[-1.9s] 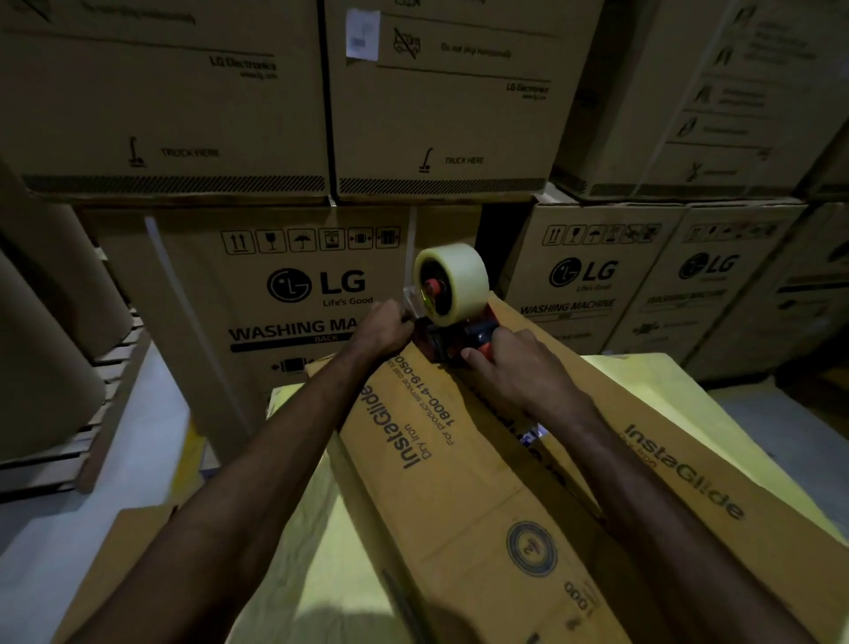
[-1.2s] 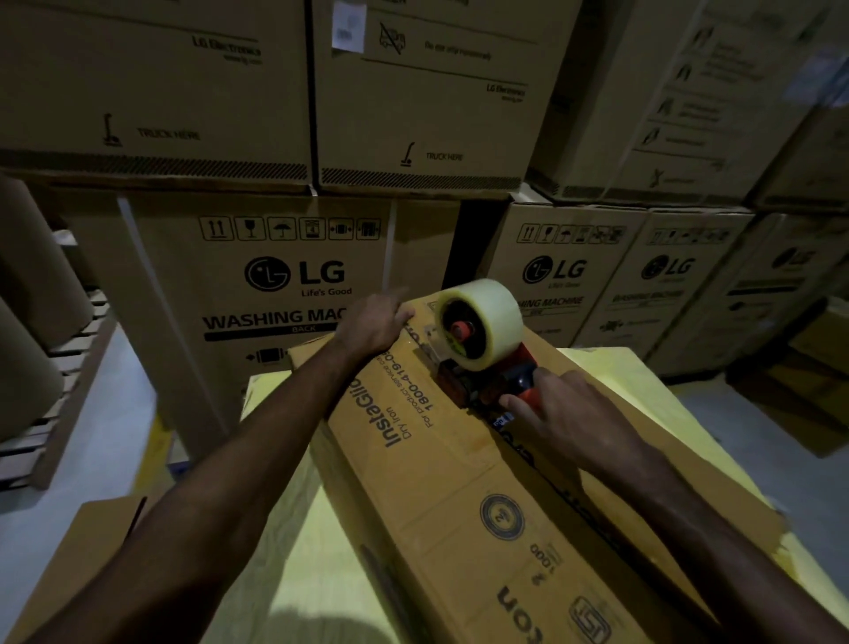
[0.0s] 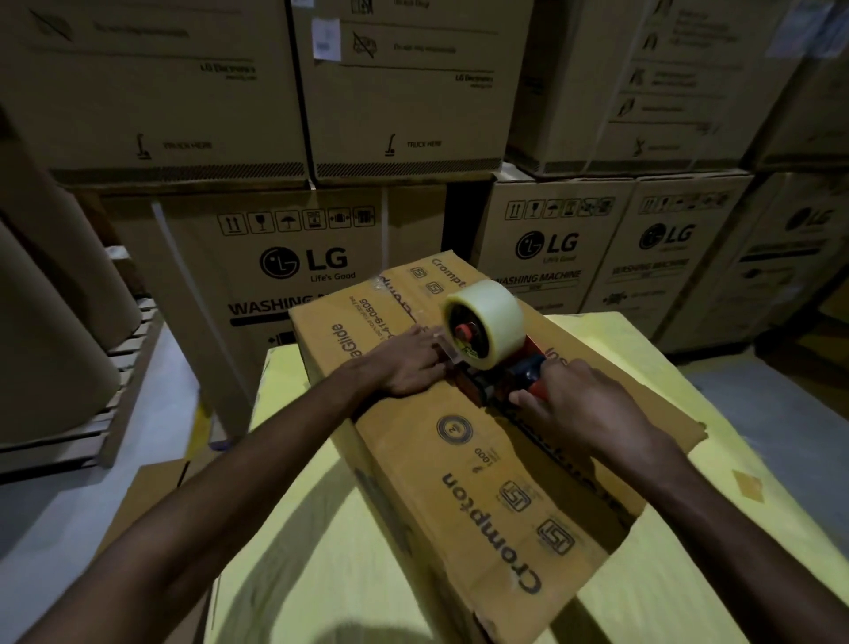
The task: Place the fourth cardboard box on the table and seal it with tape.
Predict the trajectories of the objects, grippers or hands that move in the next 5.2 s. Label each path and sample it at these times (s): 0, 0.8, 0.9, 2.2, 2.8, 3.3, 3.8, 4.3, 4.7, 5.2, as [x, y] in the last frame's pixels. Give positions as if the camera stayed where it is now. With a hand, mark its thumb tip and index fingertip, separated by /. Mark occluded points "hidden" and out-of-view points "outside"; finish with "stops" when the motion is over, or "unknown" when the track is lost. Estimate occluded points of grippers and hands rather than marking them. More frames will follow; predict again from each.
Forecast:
red tape dispenser with clear tape roll: [488, 349] [566, 411] [566, 413] [657, 499] [711, 545] [772, 597] [693, 637] [652, 642] [632, 625] outside
left hand: [451, 363]/[460, 350] [453, 369]/[463, 340] [462, 375]/[466, 341] outside/[596, 510] [606, 610]/[606, 478] [616, 617]/[650, 519] [620, 616]/[652, 511] [615, 610]/[651, 511] [603, 612]/[659, 522] [603, 614]/[605, 523]
right hand: [513, 394]/[530, 387] [595, 469]/[614, 454] [595, 472]/[615, 457] [709, 587]/[740, 560] [787, 642]/[805, 609] outside outside outside outside outside

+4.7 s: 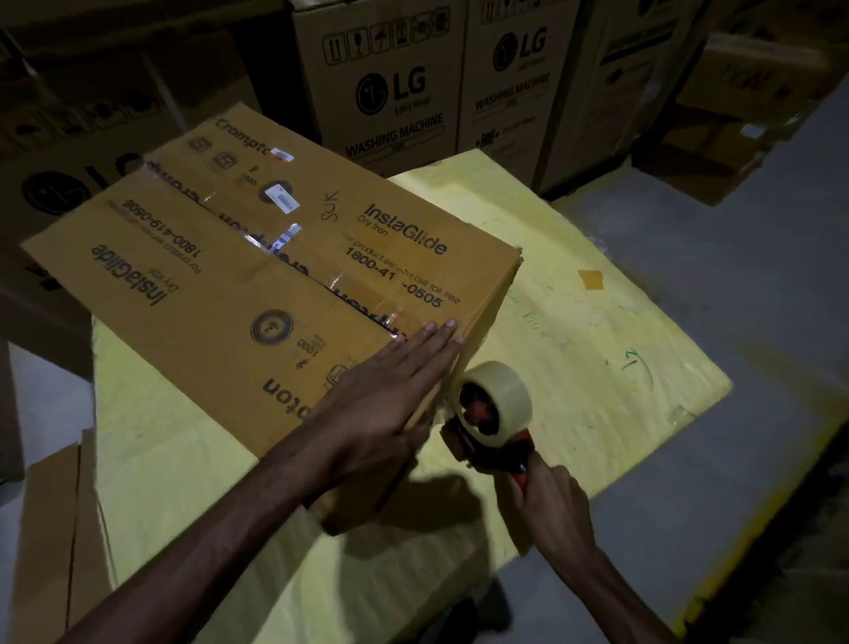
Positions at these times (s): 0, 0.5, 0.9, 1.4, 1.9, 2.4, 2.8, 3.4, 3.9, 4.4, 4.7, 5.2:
red tape dispenser with clear tape roll: [488, 425] [540, 448] [541, 441] [581, 440] [584, 379] [422, 295] [373, 322] [405, 284] [413, 295] [414, 326] [421, 350] [431, 336]
left hand: [429, 427]/[461, 335] [457, 426]/[438, 354] [457, 437]/[466, 378] [465, 438]/[466, 435] [480, 486]/[459, 423] [361, 421]/[368, 408] [351, 466]/[354, 443] [257, 504]/[269, 536] [267, 491]/[275, 521] [287, 505]/[303, 518] [301, 527]/[322, 536] [301, 526]/[322, 534]
right hand: [507, 469]/[522, 460] [523, 484]/[527, 517] [517, 480]/[526, 515] [558, 490]/[561, 506] [567, 461]/[593, 475] [474, 328]/[477, 313] [458, 341]/[445, 326] [468, 297]/[464, 296] [462, 302]/[450, 302] [471, 326]/[449, 330] [475, 343]/[449, 341] [478, 337]/[446, 318]

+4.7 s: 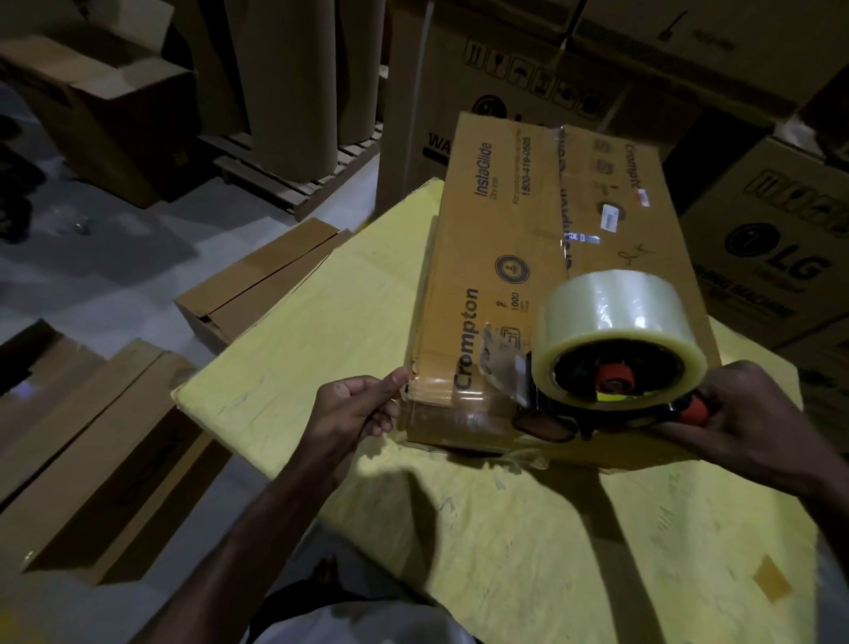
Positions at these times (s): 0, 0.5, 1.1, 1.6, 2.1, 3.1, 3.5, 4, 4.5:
brown Crompton cardboard box: [557, 281] [557, 281] [557, 281] [557, 281] [563, 300] [586, 321] [577, 324] stops
red tape dispenser with clear tape roll: [608, 372] [614, 385] [611, 387] [610, 384] [595, 376] [704, 403] [731, 413] [802, 413] [818, 401]
left hand: [403, 371]/[398, 393] [402, 371]/[398, 393] [395, 388]/[380, 422] [522, 467]/[486, 390] [477, 439]/[464, 388] [618, 472]/[589, 404] [568, 452]/[571, 412] [621, 448]/[614, 391] [668, 438]/[665, 405]
right hand: [652, 414]/[633, 392] [652, 421]/[636, 391] [651, 422]/[641, 391] [647, 420]/[636, 413] [643, 436]/[630, 407] [758, 451]/[737, 411] [792, 457]/[778, 417] outside outside

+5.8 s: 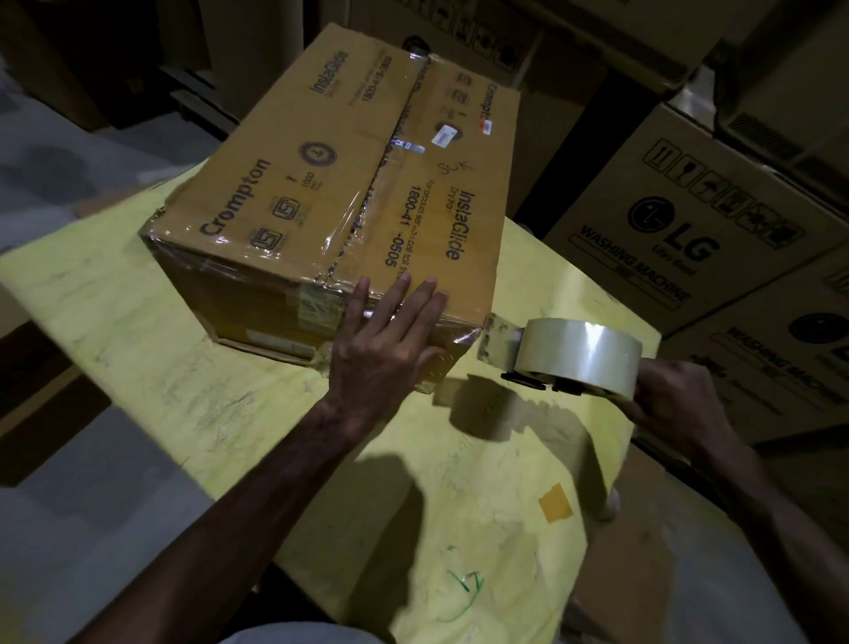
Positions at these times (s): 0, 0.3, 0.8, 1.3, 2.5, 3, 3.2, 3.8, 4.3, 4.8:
red tape dispenser with clear tape roll: [573, 361] [543, 368] [507, 385] [509, 438] [463, 462] stops
left hand: [436, 337]/[434, 282] [431, 343]/[429, 291] [428, 341]/[429, 289] [422, 348]/[427, 301] [133, 231]/[189, 193] [179, 245]/[199, 200] [184, 263]/[201, 224] [298, 283]/[328, 262] [308, 304]/[316, 274] [258, 285]/[295, 250]
right hand: [613, 387]/[624, 372] [564, 419]/[579, 413] [511, 446]/[521, 458] [493, 486]/[499, 505] [460, 344]/[439, 247] [419, 328]/[442, 253] [425, 345]/[429, 277] [316, 273]/[319, 223] [307, 296]/[312, 226] [381, 306]/[365, 258]

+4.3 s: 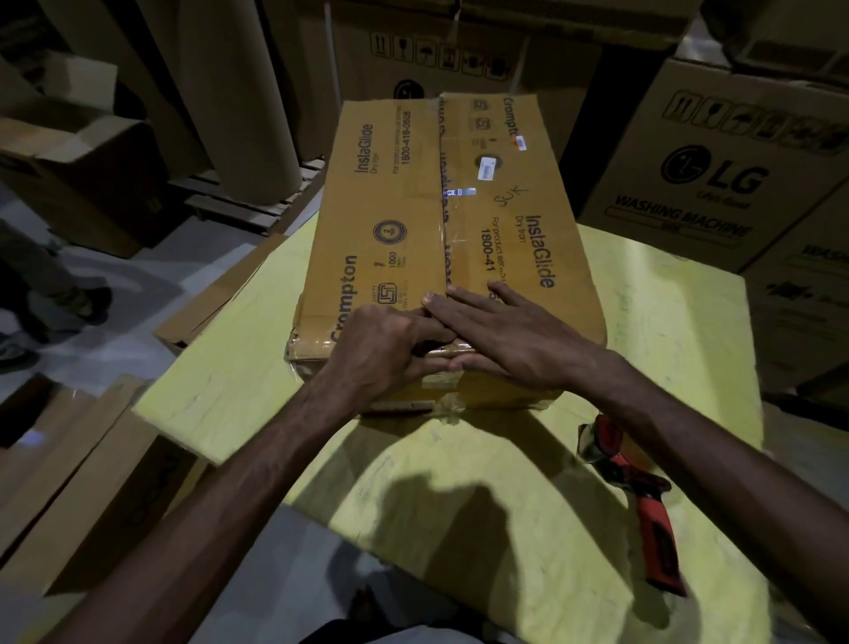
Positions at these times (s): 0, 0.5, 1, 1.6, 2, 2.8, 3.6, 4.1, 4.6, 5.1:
brown Crompton cardboard box: [444, 255] [444, 255] [444, 255] [446, 261] [423, 263] [419, 275] [439, 279] [439, 258] [487, 237] [472, 256]
left hand: [455, 365]/[449, 335] [406, 361]/[426, 320] [309, 383]/[331, 332] [371, 380]/[331, 313] [268, 256]/[229, 246] [432, 355]/[401, 311] [409, 304]/[384, 283] [413, 340]/[396, 309] [372, 224]/[394, 221] [396, 235]/[402, 227]
right hand: [452, 358]/[433, 294] [524, 347]/[489, 307] [576, 356]/[541, 310] [582, 310]/[580, 279] [293, 405]/[340, 346] [580, 225]/[600, 225] [568, 331]/[626, 315] [540, 268]/[575, 228] [475, 350]/[546, 310] [679, 430]/[738, 426]

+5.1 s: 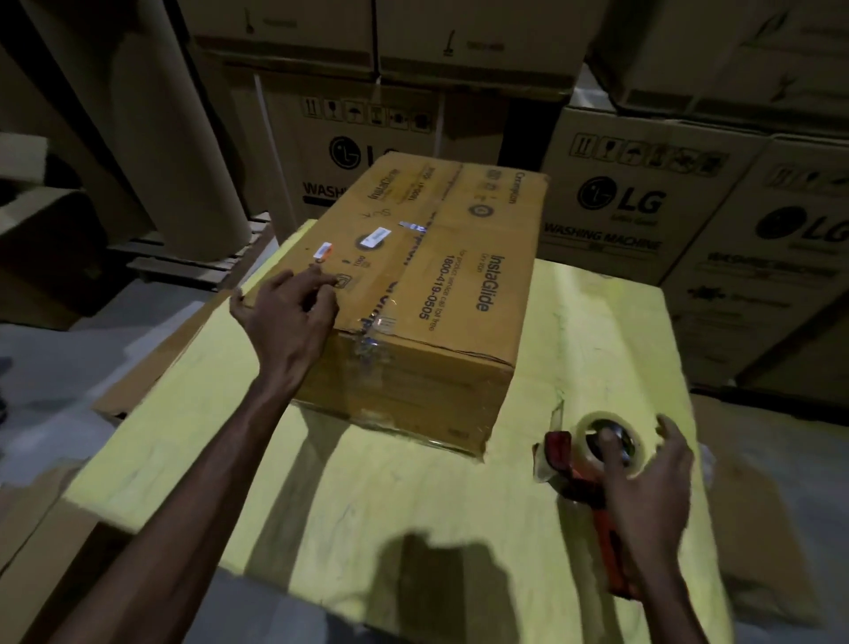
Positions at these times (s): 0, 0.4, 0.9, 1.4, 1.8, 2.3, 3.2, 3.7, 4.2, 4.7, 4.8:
red tape dispenser with clear tape roll: [590, 471] [599, 467] [536, 490] [312, 383] [178, 247] [179, 222] [283, 247] [280, 274] [292, 294] [294, 280] [281, 272]
left hand: [325, 284]/[331, 276] [474, 470]/[483, 482] [486, 446]/[511, 513] [341, 453]/[347, 451] [284, 354]/[285, 347] [245, 301]/[258, 295] [225, 294]/[232, 299] [240, 321]/[242, 325] [245, 338]/[258, 374] [245, 298]/[243, 292] [254, 304]/[240, 285]
right hand: [607, 435]/[658, 424] [583, 502]/[591, 521] [539, 575]/[573, 571] [387, 481]/[412, 471] [345, 354]/[378, 330] [324, 304]/[349, 272] [403, 316]/[444, 286] [396, 341]/[440, 316] [406, 357]/[440, 330] [412, 346]/[439, 315] [401, 338]/[434, 311]

